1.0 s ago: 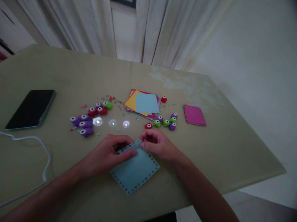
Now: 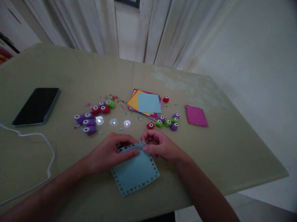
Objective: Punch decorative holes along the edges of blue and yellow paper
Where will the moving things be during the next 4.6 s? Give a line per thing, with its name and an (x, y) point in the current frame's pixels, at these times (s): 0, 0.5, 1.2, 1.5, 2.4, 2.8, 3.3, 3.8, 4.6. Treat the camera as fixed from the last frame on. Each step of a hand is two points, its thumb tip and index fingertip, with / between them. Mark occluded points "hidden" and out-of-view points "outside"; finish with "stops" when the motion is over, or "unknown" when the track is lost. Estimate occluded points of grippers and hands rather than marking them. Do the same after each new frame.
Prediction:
light blue paper square with punched border: (135, 168) (135, 172) (134, 167) (134, 167) (147, 172) (136, 175) (124, 182) (116, 178) (126, 181)
left hand: (138, 151)/(138, 152) (139, 151)/(137, 152) (139, 151)/(138, 152) (139, 151)/(138, 152) (139, 145)/(140, 146) (137, 143)/(139, 146) (140, 147)/(137, 146) (136, 152)/(136, 144) (140, 143)/(139, 145)
right hand: (140, 150)/(144, 144) (145, 144)/(145, 144) (142, 148)/(145, 142) (142, 149)/(144, 143) (139, 147)/(144, 139) (138, 149)/(143, 139) stops

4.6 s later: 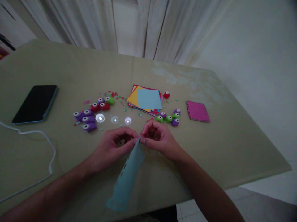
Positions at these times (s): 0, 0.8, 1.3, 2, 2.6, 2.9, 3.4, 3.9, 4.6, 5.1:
light blue paper square with punched border: (127, 177) (119, 176) (120, 178) (124, 180) (128, 181) (129, 182) (131, 182) stops
left hand: (140, 139)/(139, 141) (139, 143)/(137, 142) (141, 144)/(138, 143) (141, 144)/(137, 144) (140, 148)/(136, 146) stops
right hand: (138, 146)/(144, 135) (138, 147)/(144, 136) (138, 148)/(145, 136) (138, 150)/(144, 137) (137, 151)/(144, 138) (137, 152)/(143, 138) (137, 151)/(141, 139) (136, 151)/(141, 139) (136, 152)/(141, 139) (136, 155)/(141, 139)

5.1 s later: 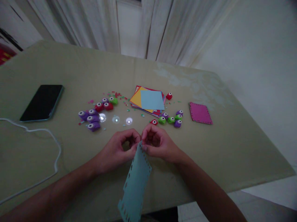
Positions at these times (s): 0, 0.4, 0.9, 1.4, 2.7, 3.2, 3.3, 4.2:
light blue paper square with punched border: (135, 182) (136, 181) (137, 182) (128, 171) (131, 173) (138, 178) (136, 175) (133, 138)
left hand: (143, 147)/(139, 148) (143, 148)/(138, 148) (144, 148)/(138, 147) (144, 141)/(143, 141) (143, 139)/(139, 143) (142, 144)/(139, 145) (143, 141)/(139, 143) unknown
right hand: (140, 155)/(144, 140) (140, 155)/(145, 140) (139, 155)/(144, 140) (143, 144)/(147, 136) (140, 143)/(144, 140) (141, 148)/(144, 147) (142, 144)/(145, 143) (153, 127)/(156, 130)

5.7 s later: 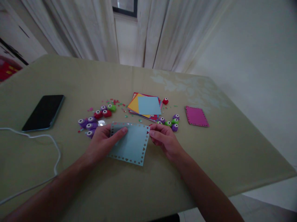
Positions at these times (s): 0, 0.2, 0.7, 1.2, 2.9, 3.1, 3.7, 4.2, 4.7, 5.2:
light blue paper square with punched border: (129, 143) (129, 143) (132, 137) (140, 135) (136, 146) (137, 148) (141, 173) (133, 161) (138, 139) (133, 142)
pink punched paper stack: (197, 117) (197, 117) (197, 117) (197, 117) (194, 119) (205, 107) (146, 133) (148, 134) (139, 124) (133, 127)
left hand: (129, 129)/(126, 134) (129, 129)/(126, 132) (130, 128)/(128, 129) (128, 126)/(126, 129) (128, 144)/(125, 134) (129, 143)/(125, 137) (133, 150)/(131, 148) (136, 141)/(139, 142) (133, 142)/(131, 130) (129, 141)/(127, 131)
right hand: (148, 132)/(149, 134) (146, 133)/(149, 134) (149, 128)/(152, 132) (158, 122)/(160, 128) (200, 110)/(203, 107) (204, 106)/(207, 104) (140, 146)/(141, 137) (150, 136)/(141, 134) (149, 136)/(145, 131) (144, 139)/(141, 134)

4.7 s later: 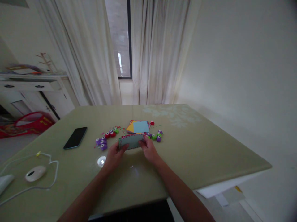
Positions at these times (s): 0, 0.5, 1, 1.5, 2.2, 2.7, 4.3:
light blue paper square with punched border: (131, 142) (129, 144) (130, 145) (131, 144) (157, 126) (179, 131) (178, 130)
pink punched paper stack: (132, 136) (128, 139) (128, 141) (129, 140) hidden hidden hidden
left hand: (128, 144)/(128, 141) (126, 144)/(125, 141) (127, 145)/(122, 137) (127, 145)/(127, 142) (124, 142)/(124, 144) (133, 153)/(131, 159) (170, 204)/(161, 153)
right hand: (138, 142)/(136, 140) (136, 145)/(134, 143) (136, 145)/(134, 143) (136, 146)/(134, 144) (160, 130)/(156, 132) (187, 120)/(190, 117) (183, 154)/(178, 174)

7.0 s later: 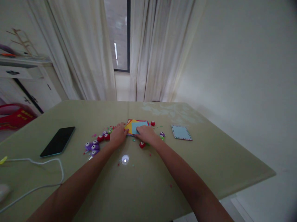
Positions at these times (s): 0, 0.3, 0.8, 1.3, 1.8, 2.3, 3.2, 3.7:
yellow paper square: (130, 126) (131, 123) (118, 118) (115, 132) (127, 153) (130, 172) (132, 171) (124, 175)
red craft punch: (107, 137) (107, 137) (107, 137) (107, 137) (107, 137) (107, 137) (106, 137) (123, 134)
right hand: (135, 135)/(138, 132) (138, 130)/(139, 132) (142, 125)/(142, 127) (128, 118)/(127, 132) (131, 151)/(131, 151) (144, 139)/(142, 137) (105, 138)/(104, 136) (118, 139)/(119, 134)

